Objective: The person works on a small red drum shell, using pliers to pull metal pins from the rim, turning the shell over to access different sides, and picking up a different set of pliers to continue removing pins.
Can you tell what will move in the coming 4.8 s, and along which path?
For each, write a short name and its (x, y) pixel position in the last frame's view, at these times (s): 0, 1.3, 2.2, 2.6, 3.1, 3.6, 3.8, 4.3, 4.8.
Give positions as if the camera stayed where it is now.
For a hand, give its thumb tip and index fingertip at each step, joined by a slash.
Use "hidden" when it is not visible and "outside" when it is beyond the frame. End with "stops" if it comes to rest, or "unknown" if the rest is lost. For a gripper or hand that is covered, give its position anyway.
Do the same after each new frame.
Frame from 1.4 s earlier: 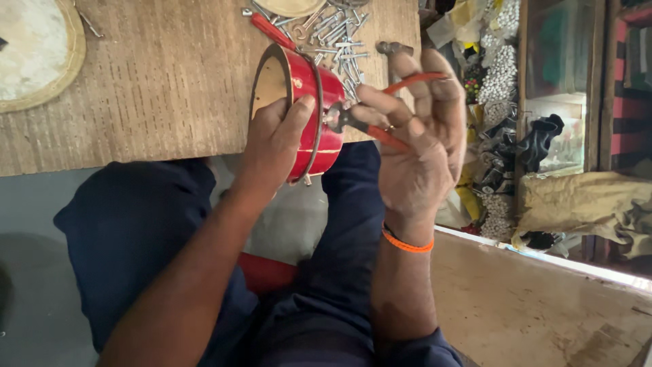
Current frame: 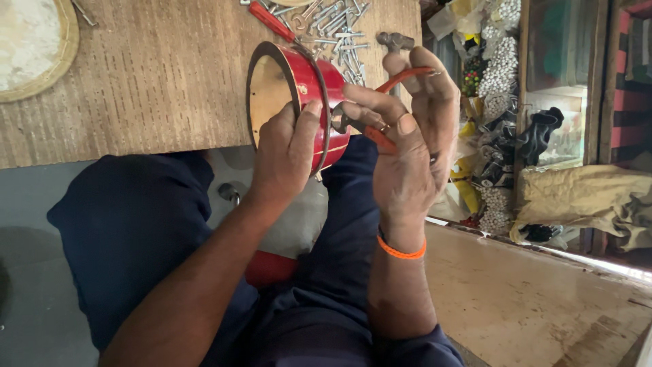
small red drum shell: (297, 108) (302, 111) (269, 144) (279, 148) (312, 120) (315, 120) (313, 117) (308, 120) (254, 122)
orange-handled pincer pliers: (375, 114) (372, 110) (321, 115) (354, 148) (393, 131) (393, 130) (394, 129) (387, 126) (374, 142)
left hand: (311, 105)/(320, 118) (317, 111)/(322, 125) (275, 119)/(287, 97) (285, 135)/(273, 133) (323, 117)/(332, 116) (326, 122)/(334, 122) (320, 120)/(330, 124) (319, 110)/(323, 108) (307, 120)/(305, 110)
right hand: (403, 117)/(421, 63) (393, 110)/(386, 82) (347, 148)/(328, 96) (387, 137)/(361, 116) (450, 121)/(433, 83) (429, 122)/(420, 99) (433, 122)/(420, 96) (416, 140)/(379, 115) (403, 137)/(391, 123)

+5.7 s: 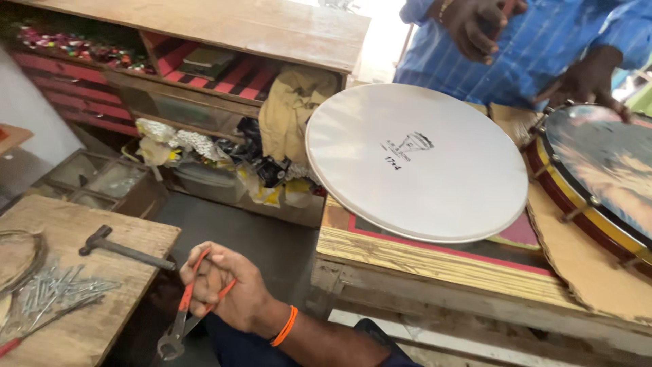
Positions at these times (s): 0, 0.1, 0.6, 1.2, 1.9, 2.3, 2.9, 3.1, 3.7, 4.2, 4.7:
small red drum shell: outside outside outside (140, 361) (163, 328) (165, 318) (171, 316) (173, 314) (175, 315) (180, 316) (183, 319)
orange-handled pincer pliers: (191, 304) (194, 301) (208, 304) (186, 288) (218, 278) (203, 279) (204, 283) (204, 284) (195, 291) (199, 287) (181, 289)
right hand: (217, 256)/(196, 264) (225, 254)/(204, 261) (236, 252)/(214, 257) (219, 240)/(197, 246) (248, 248)/(224, 236) (226, 261)/(215, 247) (225, 266)/(217, 255) (224, 266)/(216, 255) (205, 287)/(208, 264) (200, 272)/(207, 257) (187, 268)/(190, 264)

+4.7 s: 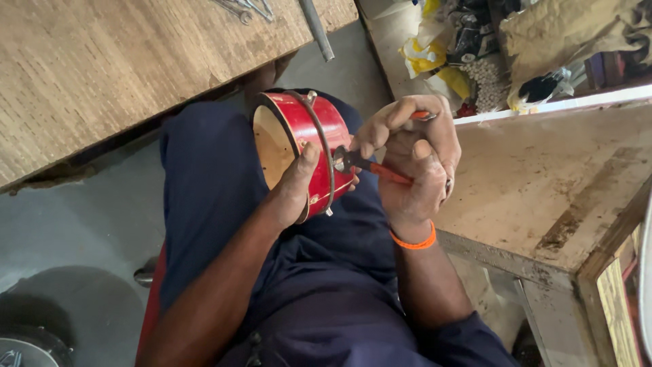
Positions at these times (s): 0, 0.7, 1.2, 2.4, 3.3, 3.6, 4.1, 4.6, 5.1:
small red drum shell: (303, 153) (298, 158) (301, 165) (303, 159) (299, 164) (307, 171) (302, 164) stops
orange-handled pincer pliers: (379, 155) (376, 170) (393, 187) (386, 180) (376, 177) (373, 184) (410, 180) (390, 191) (384, 203)
left hand: (307, 141)/(348, 143) (296, 139)/(346, 143) (301, 147)/(351, 149) (319, 161)/(356, 148) (304, 150)/(348, 155) (286, 142)/(347, 165) (304, 156)/(351, 153) (309, 164)/(354, 152) (311, 166)/(354, 153)
right hand: (426, 145)/(397, 125) (424, 176)/(394, 146) (452, 189)/(424, 159) (433, 193)/(411, 142) (417, 175)/(378, 157) (412, 198)/(382, 196) (496, 162)/(458, 153) (473, 223)/(439, 152) (448, 244)/(422, 170)

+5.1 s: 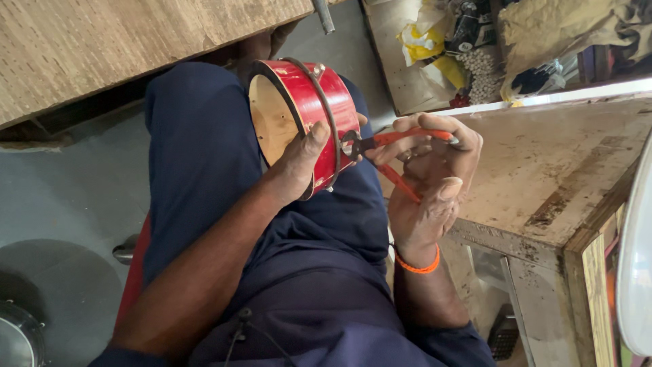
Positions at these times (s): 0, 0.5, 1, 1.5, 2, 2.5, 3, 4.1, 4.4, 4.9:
small red drum shell: (304, 126) (304, 128) (306, 130) (305, 126) (299, 133) (303, 138) (308, 138) (314, 130) (316, 132) (331, 156)
orange-handled pincer pliers: (393, 153) (396, 148) (397, 149) (396, 145) (383, 140) (390, 148) (414, 163) (427, 174) (427, 169) (437, 173)
left hand: (318, 123)/(357, 121) (318, 129)/(357, 124) (321, 129)/(359, 127) (321, 118)/(361, 123) (308, 115)/(355, 135) (308, 122)/(354, 127) (336, 153)/(364, 130) (347, 159)/(370, 130) (346, 153)/(368, 130) (314, 114)/(371, 134)
right hand: (458, 186)/(430, 125) (485, 165)/(441, 117) (468, 164)/(438, 124) (441, 147)/(437, 120) (433, 141)/(421, 121) (449, 164)/(436, 119) (485, 186)/(475, 116) (485, 194)/(455, 145) (466, 176)/(441, 147) (499, 170)/(465, 165)

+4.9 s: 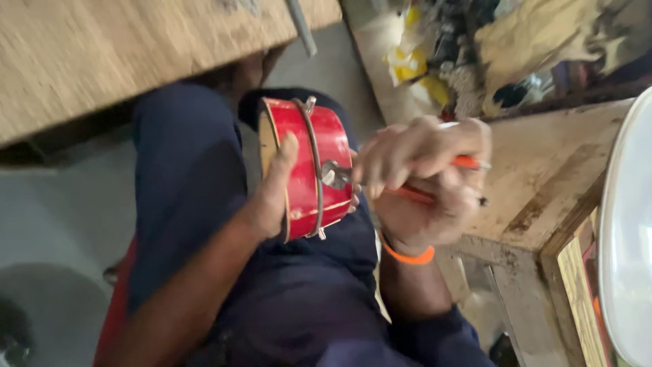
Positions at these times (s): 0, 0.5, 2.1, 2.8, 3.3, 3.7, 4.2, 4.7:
small red drum shell: (308, 168) (292, 151) hidden (328, 111) (331, 141) stops
orange-handled pincer pliers: (399, 178) (421, 168) hidden (448, 150) (435, 183) (432, 180) (425, 176) (425, 179)
left hand: (287, 128)/(348, 146) (304, 161)/(344, 142) unknown
right hand: (455, 173)/(428, 170) (504, 155)/(465, 139) (422, 159)/(396, 162) (531, 153)/(485, 129) (509, 203)/(473, 154) (500, 201)/(467, 152) (489, 206)/(454, 148) (474, 190)/(449, 156)

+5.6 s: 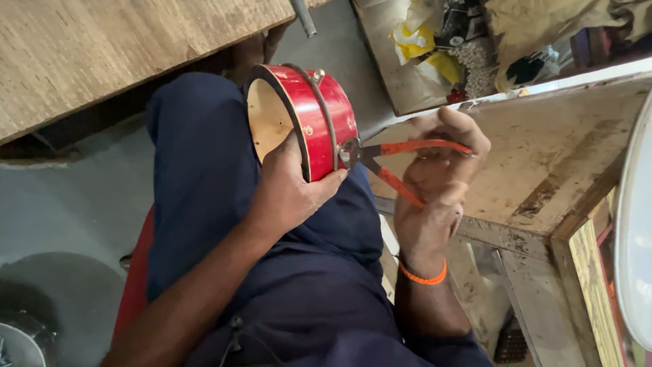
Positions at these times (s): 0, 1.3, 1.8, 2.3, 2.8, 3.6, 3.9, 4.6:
small red drum shell: (302, 124) (304, 126) (303, 119) (302, 120) (299, 122) (293, 126) (296, 125) (282, 137)
orange-handled pincer pliers: (395, 161) (391, 156) (388, 159) (381, 149) (378, 146) (350, 138) (342, 139) (347, 153)
left hand: (345, 171)/(324, 128) (343, 175)/(327, 129) (340, 168)/(327, 126) (341, 167)/(327, 126) (341, 168)/(328, 126) (327, 159)/(295, 107) (335, 161)/(325, 122) (309, 162)/(282, 110)
right hand: (462, 190)/(446, 130) (425, 198)/(440, 111) (409, 190)/(405, 123) (409, 170)/(394, 112) (415, 140)/(383, 116) (382, 164)/(384, 77) (339, 195)/(366, 79) (378, 116)/(373, 114)

